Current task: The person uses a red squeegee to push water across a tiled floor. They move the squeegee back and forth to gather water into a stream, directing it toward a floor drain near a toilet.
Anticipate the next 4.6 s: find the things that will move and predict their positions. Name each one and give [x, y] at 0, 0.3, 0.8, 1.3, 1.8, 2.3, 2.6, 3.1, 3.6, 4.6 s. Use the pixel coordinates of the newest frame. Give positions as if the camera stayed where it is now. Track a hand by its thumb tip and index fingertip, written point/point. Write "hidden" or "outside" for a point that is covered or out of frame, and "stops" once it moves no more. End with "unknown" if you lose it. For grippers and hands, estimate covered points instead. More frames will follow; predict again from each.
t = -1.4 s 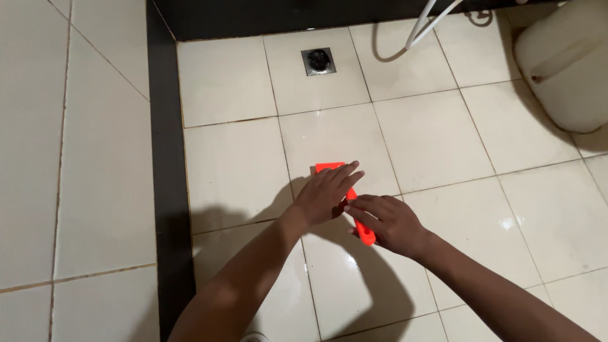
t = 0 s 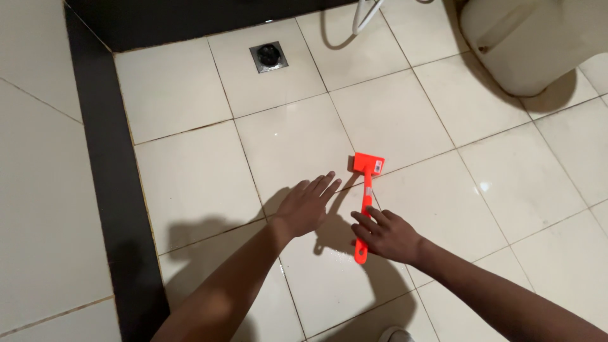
red long-handled squeegee: [368, 195] [377, 182] [372, 188] [341, 206] [321, 153] [267, 159] [272, 203] [372, 145] [312, 181] [341, 158]
left hand: [322, 210]/[337, 179] [318, 211]/[333, 184] [314, 212]/[331, 184] [313, 210]/[331, 182] [284, 203]/[295, 174] [250, 203]/[248, 171] [250, 206]/[250, 174] [281, 207]/[295, 177] [303, 202]/[311, 173] [332, 194]/[340, 169]
right hand: [358, 238]/[359, 222] [368, 223]/[367, 210] [356, 227]/[358, 215] [344, 246]/[336, 236] [330, 197]/[317, 174] [287, 194]/[268, 179] [310, 238]/[283, 230] [374, 179]/[366, 161] [337, 217]/[316, 205] [359, 198]/[341, 184]

